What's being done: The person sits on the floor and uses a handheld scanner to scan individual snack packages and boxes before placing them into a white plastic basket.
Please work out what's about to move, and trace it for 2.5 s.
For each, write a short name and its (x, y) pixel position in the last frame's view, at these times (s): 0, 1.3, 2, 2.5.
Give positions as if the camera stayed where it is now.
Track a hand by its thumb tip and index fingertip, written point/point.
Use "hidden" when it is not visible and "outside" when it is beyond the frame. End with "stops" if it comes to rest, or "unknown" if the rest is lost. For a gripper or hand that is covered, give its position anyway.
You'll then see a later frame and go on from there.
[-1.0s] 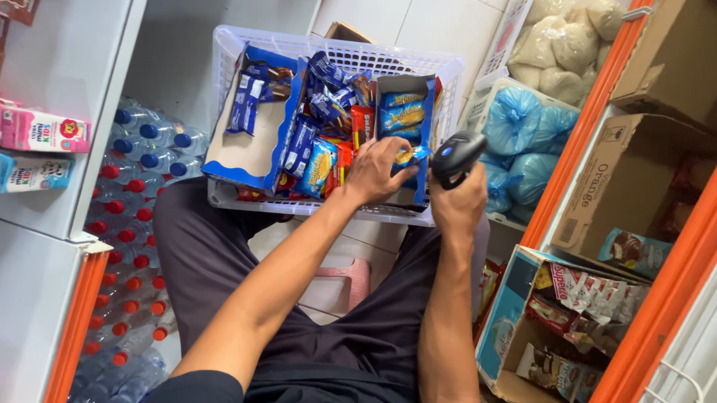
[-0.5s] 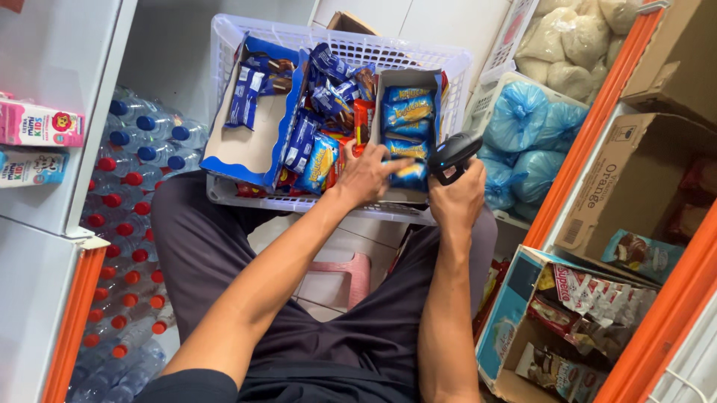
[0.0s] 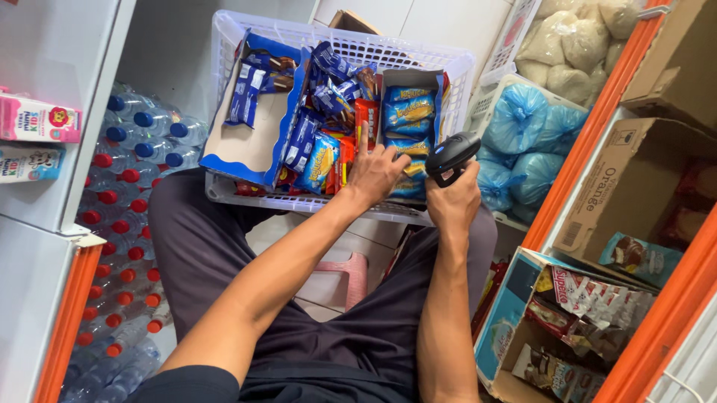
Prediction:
black handheld barcode scanner: (451, 157) (403, 177) (405, 169) (417, 181)
light blue and yellow snack pack: (322, 163) hidden (343, 170) (383, 175)
left hand: (404, 178)/(403, 162) (359, 170)/(357, 155) (351, 183)/(332, 150) (360, 202)/(364, 199)
right hand: (429, 169)/(460, 160) (387, 198)/(402, 187) (388, 192)/(404, 177) (410, 168)/(399, 170)

